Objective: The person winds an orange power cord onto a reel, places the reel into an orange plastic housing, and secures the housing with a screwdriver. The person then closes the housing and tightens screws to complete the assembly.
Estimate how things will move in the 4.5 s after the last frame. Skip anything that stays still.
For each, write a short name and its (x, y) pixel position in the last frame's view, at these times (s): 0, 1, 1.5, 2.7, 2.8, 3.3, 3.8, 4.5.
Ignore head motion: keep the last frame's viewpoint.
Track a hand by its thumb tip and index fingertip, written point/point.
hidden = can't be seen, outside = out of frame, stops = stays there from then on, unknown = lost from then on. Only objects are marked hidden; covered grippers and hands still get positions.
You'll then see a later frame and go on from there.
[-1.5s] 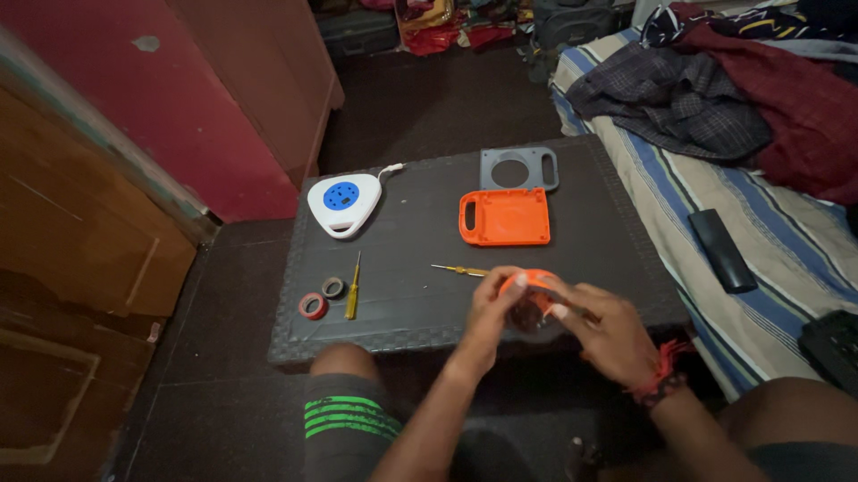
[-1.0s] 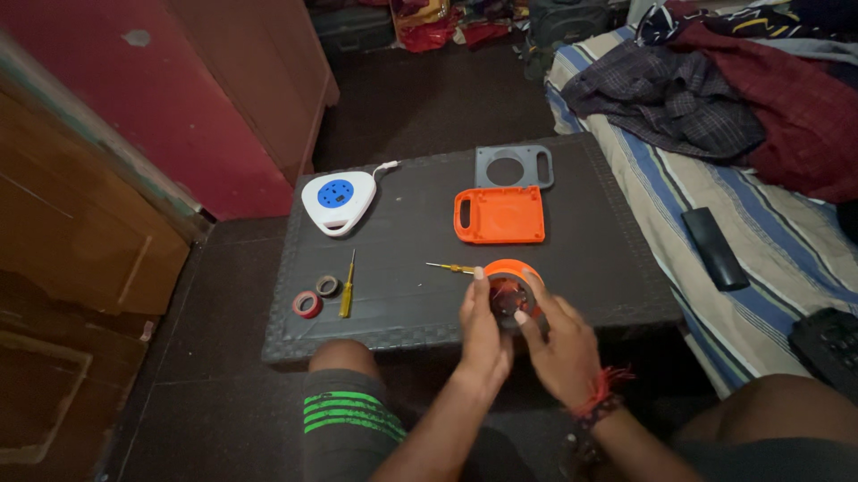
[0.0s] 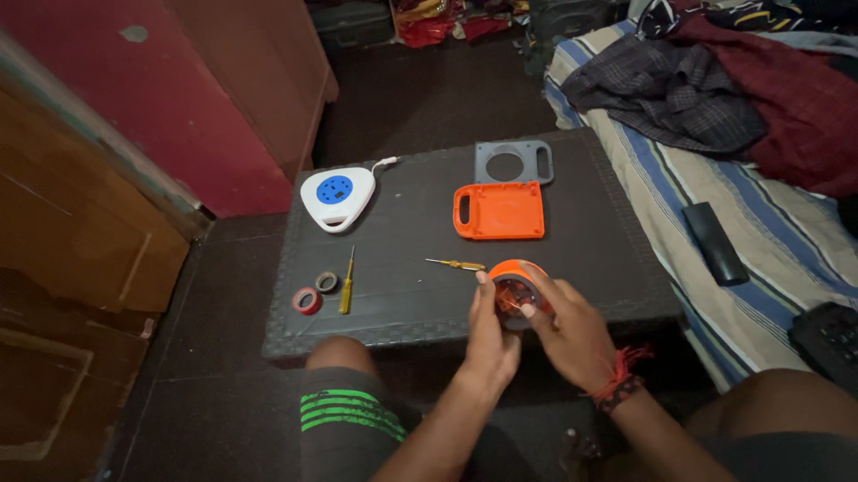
orange cord reel with socket face: (516, 293) (530, 298) (571, 258) (577, 239) (580, 246) (607, 275) (557, 300) (527, 297)
orange plastic housing with handle: (500, 212) (500, 212) (500, 212) (505, 195) (503, 206) (527, 303) (518, 293) (524, 294)
left hand: (477, 276)/(507, 274) (503, 270)/(518, 271) (502, 289)/(500, 287) (528, 254)/(513, 206) (532, 267)/(518, 225) (487, 320)/(498, 309) (488, 316)/(479, 295) (514, 322)/(526, 294)
right hand: (526, 308)/(525, 265) (547, 297)/(542, 275) (598, 264)/(589, 252) (592, 248)/(590, 234) (590, 252)/(592, 238) (609, 284)/(616, 276) (571, 311)/(572, 281) (542, 329)/(535, 307)

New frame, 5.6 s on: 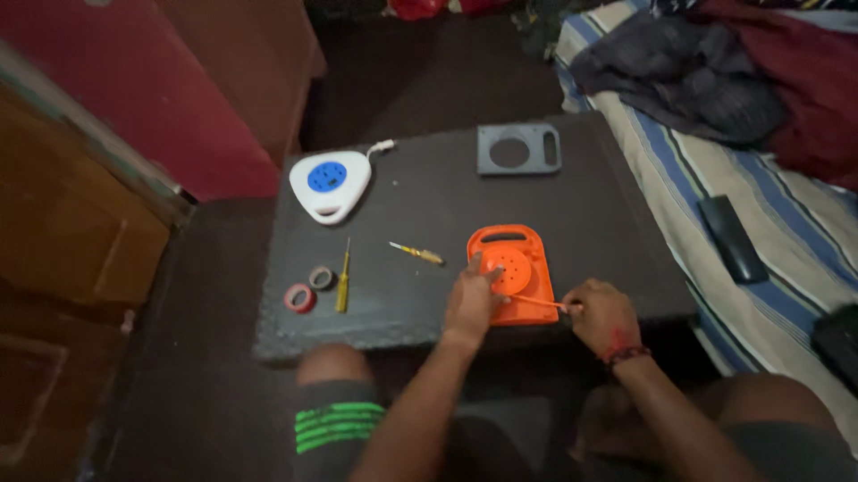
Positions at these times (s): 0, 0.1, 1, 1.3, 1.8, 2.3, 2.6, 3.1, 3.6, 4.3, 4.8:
orange cord reel with socket face: (507, 269) (503, 265) (487, 256) (488, 252) (495, 266) (495, 266) (495, 266) (495, 266) (495, 266) (495, 266) (487, 268)
gray housing cover with round hole: (519, 149) (519, 149) (513, 149) (534, 176) (546, 285) (505, 258) (503, 259) (493, 261) stops
left hand: (505, 302)/(499, 269) (502, 297)/(495, 265) (496, 294)/(486, 260) (487, 288)/(488, 258) (537, 314)/(525, 261) (469, 271)/(470, 273) (474, 276)/(457, 271) (469, 277)/(450, 268) (471, 276)/(454, 273) (471, 275)/(452, 277) (479, 286)/(450, 257)
right hand: (571, 307)/(568, 307) (569, 300)/(564, 299) (518, 200)/(517, 175) (554, 198)/(548, 189) (565, 285)/(548, 263) (531, 275)/(568, 237) (517, 279)/(554, 237) (513, 269)/(526, 245) (519, 265)/(528, 255) (520, 261)/(538, 256) (518, 266)/(528, 250)

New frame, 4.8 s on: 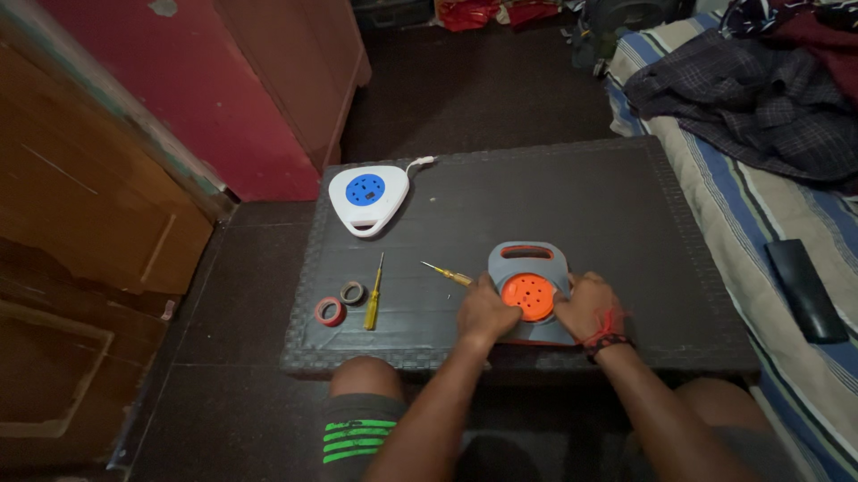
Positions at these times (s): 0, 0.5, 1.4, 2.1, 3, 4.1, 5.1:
orange cord reel with socket face: (528, 296) (531, 298) (532, 300) (548, 303) stops
orange plastic housing with handle: (530, 297) (530, 297) (535, 300) (549, 301) stops
gray housing cover with round hole: (530, 292) (531, 295) (533, 296) (548, 299) stops
left hand: (516, 311)/(487, 278) (514, 292)/(485, 270) (508, 289)/(498, 269) (521, 298)/(502, 277) (523, 301)/(494, 279) (524, 301)/(490, 280) (517, 291)/(509, 290)
right hand: (559, 294)/(570, 278) (558, 294)/(571, 282) (559, 295)/(574, 287) (581, 288)/(579, 279) (572, 288)/(576, 277) (570, 293)/(591, 278) (571, 303)/(581, 286)

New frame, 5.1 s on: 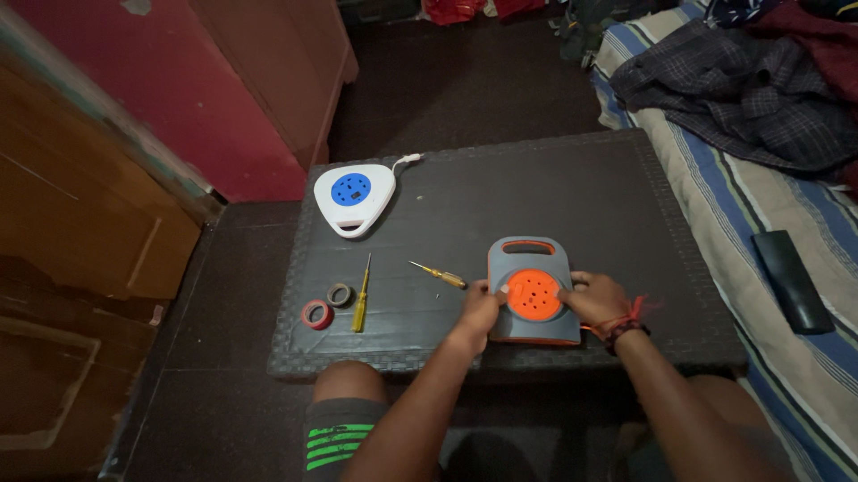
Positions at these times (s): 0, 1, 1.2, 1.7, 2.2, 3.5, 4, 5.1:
orange cord reel with socket face: (534, 295) (528, 286) (541, 296) (545, 285) (545, 259) hidden hidden hidden
orange plastic housing with handle: (532, 296) (527, 282) (539, 290) (535, 285) (536, 261) (555, 316) (536, 268) (560, 281)
gray housing cover with round hole: (532, 289) (525, 278) (538, 287) (534, 281) (535, 258) hidden hidden hidden
left hand: (507, 285)/(499, 283) (493, 259)/(505, 259) (507, 261)/(523, 267) (497, 251)/(505, 248) (497, 245)/(497, 241) (453, 305)/(471, 311) (486, 309)/(493, 305) (438, 298)/(432, 298)
right hand: (560, 295)/(571, 278) (559, 264)/(543, 273) (564, 256)/(551, 276) (586, 253)/(595, 244) (590, 253)/(571, 253) (594, 313)/(585, 304) (603, 271)/(571, 251) (504, 305)/(493, 302)

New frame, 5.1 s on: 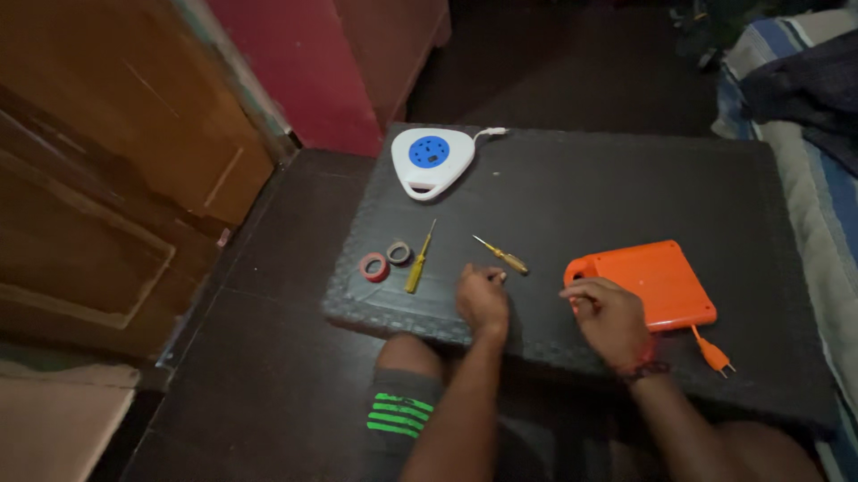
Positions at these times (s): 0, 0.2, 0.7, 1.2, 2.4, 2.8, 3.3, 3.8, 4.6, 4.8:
short amber tester screwdriver: (501, 254) (501, 254) (501, 254) (501, 254) (570, 295) (677, 351) (634, 315) (628, 296) (665, 285) (665, 285)
left hand: (500, 275)/(494, 274) (497, 271)/(495, 268) (494, 277)/(491, 278) (489, 274)/(493, 275) (490, 275)/(491, 275) (525, 271)/(526, 263) (590, 309)/(577, 293) (588, 295)/(571, 283) (577, 296)/(556, 279) (579, 294)/(559, 268)
right hand: (577, 296)/(565, 290) (575, 297)/(557, 289) (559, 289)/(546, 277) (540, 284)/(532, 250) (604, 303)/(601, 284) (740, 311)/(700, 315) (602, 321)/(593, 313) (604, 302)/(596, 297) (636, 284)/(641, 285) (638, 290)/(640, 290)

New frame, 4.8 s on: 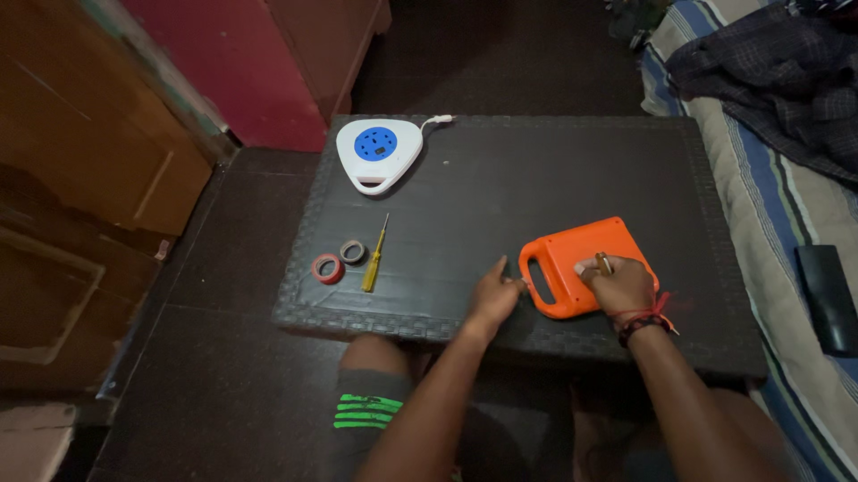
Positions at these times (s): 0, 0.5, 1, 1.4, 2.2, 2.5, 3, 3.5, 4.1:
short amber tester screwdriver: (602, 264) (610, 266) (553, 288) (544, 291) (539, 290) (537, 290) (540, 290) (550, 279) (567, 260)
left hand: (526, 279)/(506, 256) (529, 277)/(523, 265) (530, 294)/(525, 275) stops
right hand: (579, 271)/(581, 271) (582, 270)/(583, 269) (545, 290)/(543, 287) (541, 293)/(541, 291) (534, 296)/(537, 292) (536, 295)/(538, 291) (535, 298)/(538, 293) (541, 284)/(537, 279) (563, 265)/(563, 223)

